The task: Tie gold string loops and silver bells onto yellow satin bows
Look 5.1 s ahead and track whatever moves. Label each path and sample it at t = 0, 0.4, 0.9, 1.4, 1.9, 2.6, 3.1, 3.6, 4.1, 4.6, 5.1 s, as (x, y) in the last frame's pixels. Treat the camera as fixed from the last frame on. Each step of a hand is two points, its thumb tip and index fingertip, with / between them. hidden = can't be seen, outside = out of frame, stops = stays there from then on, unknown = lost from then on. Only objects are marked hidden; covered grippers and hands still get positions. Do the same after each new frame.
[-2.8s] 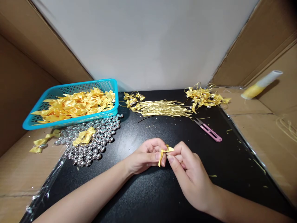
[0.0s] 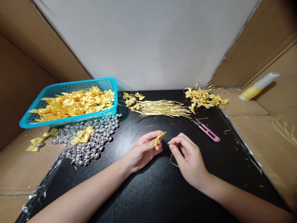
yellow satin bow: (158, 139) (160, 141) (161, 142) (161, 142) (161, 143) (165, 146) (168, 149) (167, 148) (163, 146) stops
gold string: (170, 157) (172, 163) (166, 146) (166, 146) (166, 147) hidden hidden hidden hidden hidden (167, 152)
left hand: (159, 142)/(161, 135) (160, 142)/(164, 139) (161, 143)/(166, 138) (162, 143)/(165, 138) (162, 146)/(166, 138) (165, 149)/(166, 143) (168, 153)/(171, 149) (167, 152)/(167, 145) (162, 149)/(165, 144) (163, 151)/(166, 144) (163, 153)/(165, 145)
right hand: (172, 145)/(170, 149) (170, 148)/(170, 153) (170, 148)/(169, 153) (170, 148)/(169, 154) (170, 148)/(170, 155) (170, 150)/(170, 156) (171, 150)/(169, 153) (170, 151)/(169, 156) (170, 152)/(170, 157) stops

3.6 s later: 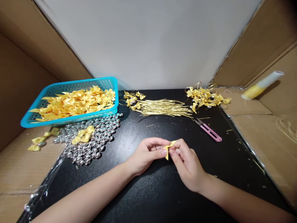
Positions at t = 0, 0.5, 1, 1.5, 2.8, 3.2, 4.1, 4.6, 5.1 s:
yellow satin bow: (168, 148) (165, 146) (166, 148) (166, 148) (168, 151) (170, 151) (168, 148) (166, 147) (159, 139)
gold string: hidden hidden hidden (168, 152) hidden hidden (174, 166) (172, 164) (171, 159)
left hand: (168, 153)/(169, 145) (164, 149)/(166, 144) (165, 151)/(168, 144) (165, 153)/(167, 145) (168, 157)/(168, 151) (170, 157)/(170, 151) (169, 154)/(172, 147) (169, 153)/(169, 142) (159, 143)/(162, 135)
right hand: (172, 151)/(171, 156) (171, 152)/(172, 157) (171, 153)/(172, 158) (172, 154)/(172, 158) (173, 154)/(173, 159) (171, 153)/(172, 155) (171, 147)/(166, 152) (169, 148)/(168, 152) (172, 145)/(166, 149)

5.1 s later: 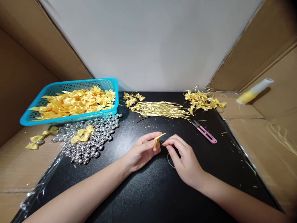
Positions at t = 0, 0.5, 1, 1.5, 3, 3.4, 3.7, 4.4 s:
yellow satin bow: (157, 139) (159, 146) (159, 147) (160, 147) (164, 153) (163, 152) stops
gold string: (168, 159) (163, 150) hidden hidden hidden hidden hidden hidden
left hand: (157, 143)/(160, 136) (159, 149)/(163, 144) (160, 150)/(165, 144) (160, 150)/(164, 144) (165, 158)/(168, 151) (162, 156)/(164, 148) stops
right hand: (169, 145)/(164, 149) (168, 154)/(165, 157) stops

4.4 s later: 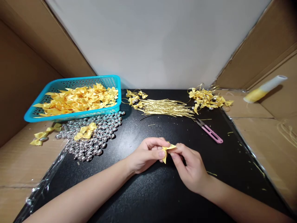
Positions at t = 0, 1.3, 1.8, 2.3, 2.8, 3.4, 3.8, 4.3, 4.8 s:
yellow satin bow: (167, 151) (169, 154) (169, 152) (170, 147) (169, 149) (169, 146) (168, 147) (170, 144) (169, 144)
gold string: hidden hidden (173, 167) (176, 166) (176, 166) (179, 168) (180, 165) (183, 144) (203, 140)
left hand: (166, 156)/(168, 148) (169, 159)/(171, 152) (172, 154)/(173, 145) (173, 152)/(173, 144) (173, 151)/(173, 142) (170, 149)/(172, 142) (171, 148)/(172, 143) stops
right hand: (173, 154)/(169, 159) (175, 154)/(170, 159) (173, 150)/(168, 144) (170, 148)/(167, 148) (170, 146)/(167, 146) (175, 145)/(175, 140) (169, 144)/(169, 148) (197, 127)/(195, 129) (272, 123)/(261, 118)

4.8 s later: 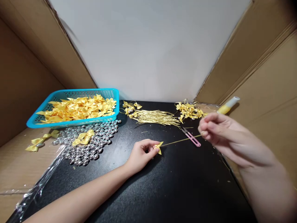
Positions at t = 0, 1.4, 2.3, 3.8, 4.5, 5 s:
yellow satin bow: (159, 147) (154, 153) (154, 165) (161, 154) (158, 159) (146, 141)
gold string: (181, 141) (173, 151) (161, 146) (164, 137) (158, 135) (160, 87)
silver bell: hidden hidden (149, 106) (160, 106) (152, 114) (152, 142)
left hand: (160, 149)/(161, 146) (130, 145)/(132, 139) (147, 105)/(151, 108) (156, 102)/(158, 106) (151, 99)/(148, 107) (170, 28)/(160, 52)
right hand: (203, 126)/(203, 124) (183, 133)/(182, 128) (155, 126)/(155, 124) (159, 109)/(158, 114) (147, 118)/(151, 120) (177, 100)/(172, 97)

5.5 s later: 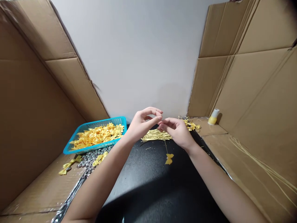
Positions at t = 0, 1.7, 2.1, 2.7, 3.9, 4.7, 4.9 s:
yellow satin bow: (169, 159) (158, 145) (157, 144) (177, 123) (159, 129) (151, 138) (155, 137)
gold string: (165, 143) (168, 135) (169, 132) (171, 127) (161, 142) (152, 154) (158, 142)
silver bell: hidden hidden hidden hidden (161, 149) (148, 166) (158, 146)
left hand: (162, 117)/(161, 119) (156, 146)/(162, 145) (157, 146)/(159, 147) (167, 131)/(165, 134) (157, 128)/(156, 131) (157, 131)/(163, 133) (158, 129)/(162, 130)
right hand: (159, 124)/(158, 125) (171, 122)/(170, 123) unknown

